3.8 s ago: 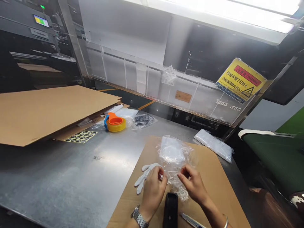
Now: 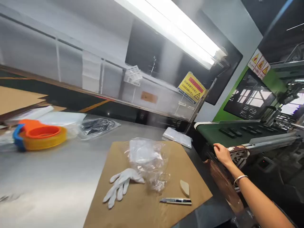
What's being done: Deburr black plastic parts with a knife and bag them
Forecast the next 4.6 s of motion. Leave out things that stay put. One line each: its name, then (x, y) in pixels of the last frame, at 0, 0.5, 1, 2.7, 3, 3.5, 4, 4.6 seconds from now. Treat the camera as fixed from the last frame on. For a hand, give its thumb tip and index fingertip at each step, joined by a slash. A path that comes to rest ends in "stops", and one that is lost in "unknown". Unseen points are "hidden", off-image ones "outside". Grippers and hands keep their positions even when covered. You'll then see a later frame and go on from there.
black plastic housing: (228, 133) (226, 131) (178, 174) (168, 222) outside outside outside outside
beige wedge-shaped sponge: (185, 187) (185, 187) (185, 187) (178, 221) (169, 217) outside outside hidden
right hand: (212, 146)/(212, 145) (227, 131)/(229, 131) (179, 195)/(173, 176) outside/(174, 210) outside/(166, 210) outside outside (180, 188)/(178, 182)

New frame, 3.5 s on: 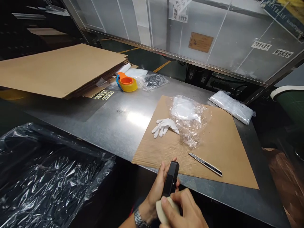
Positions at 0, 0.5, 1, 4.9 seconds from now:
black plastic housing: (170, 182) (169, 181) (169, 183) (153, 172)
beige wedge-shaped sponge: (164, 212) (175, 205) hidden (214, 155)
left hand: (166, 162)/(178, 159) (167, 162)/(172, 169) (174, 172)/(171, 170) (140, 166)/(142, 153)
right hand: (168, 213)/(164, 195) (180, 208)/(176, 202) (210, 157)/(210, 150) unknown

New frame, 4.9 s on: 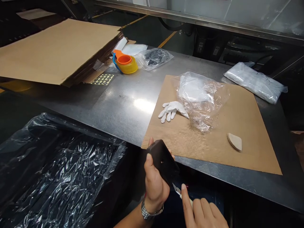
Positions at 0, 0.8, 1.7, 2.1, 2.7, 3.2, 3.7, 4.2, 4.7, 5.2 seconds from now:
black plastic housing: (163, 163) (167, 165) (167, 166) (167, 166) (170, 164) (172, 165) (173, 160) (180, 165) (182, 175) (185, 185)
utility knife: hidden (195, 193) (196, 195) (196, 196) (198, 191) (196, 192) (199, 206) (215, 141) (219, 145) (219, 145)
left hand: (148, 153)/(150, 139) (156, 148)/(161, 136) (154, 151)/(159, 138) (154, 151)/(159, 138) (160, 148)/(164, 139) (164, 148)/(166, 140) (164, 144)/(167, 135) (178, 149)/(192, 158) (187, 156)/(198, 167) (188, 163)/(203, 188)

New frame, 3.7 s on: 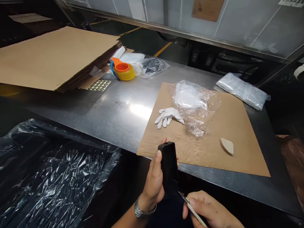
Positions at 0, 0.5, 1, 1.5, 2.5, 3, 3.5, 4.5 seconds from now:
black plastic housing: (169, 166) (176, 171) (178, 181) (181, 191) (173, 176) (185, 148) (183, 145) (183, 145)
small clear plastic bag: hidden hidden hidden hidden hidden (191, 104) (191, 99) (186, 141)
utility knife: (194, 212) (209, 146) (213, 151) stops
left hand: (161, 150)/(164, 141) (174, 154)/(187, 163) (182, 161)/(193, 171) (183, 168)/(197, 193) (173, 154)/(186, 168) (184, 135)/(180, 128) unknown
right hand: (187, 198)/(183, 218) (208, 148)/(206, 141) (175, 192)/(175, 178) (193, 164)/(188, 165) (193, 188)/(187, 159) (195, 107)/(195, 108) (199, 100)/(198, 107) (201, 149)/(195, 148)

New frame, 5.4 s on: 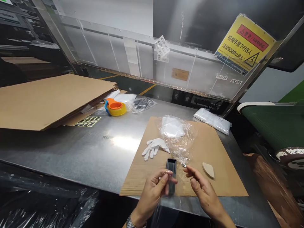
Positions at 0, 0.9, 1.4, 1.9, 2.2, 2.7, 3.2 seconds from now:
black plastic housing: (170, 176) (170, 176) (170, 176) (172, 181) (172, 181) (168, 206) (163, 199)
small clear plastic bag: (172, 189) (168, 181) (142, 170) (155, 168) (154, 167) (157, 167) (157, 168)
left hand: (170, 174)/(171, 174) (162, 180)/(160, 189) (136, 170)/(140, 164) (148, 183)/(152, 180) (149, 182)/(151, 179) (155, 177)/(157, 177) (161, 185)/(166, 181)
right hand: (190, 179)/(185, 169) (176, 182)/(179, 188) (174, 175)/(176, 178) (178, 183)/(179, 188) (179, 183)/(179, 189) (174, 199)/(171, 208) (172, 193)/(168, 190)

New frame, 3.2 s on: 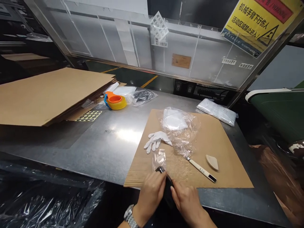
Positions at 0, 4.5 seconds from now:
left hand: (164, 178)/(169, 173) (201, 181)/(199, 162)
right hand: (175, 186)/(171, 182) (225, 190)/(221, 167)

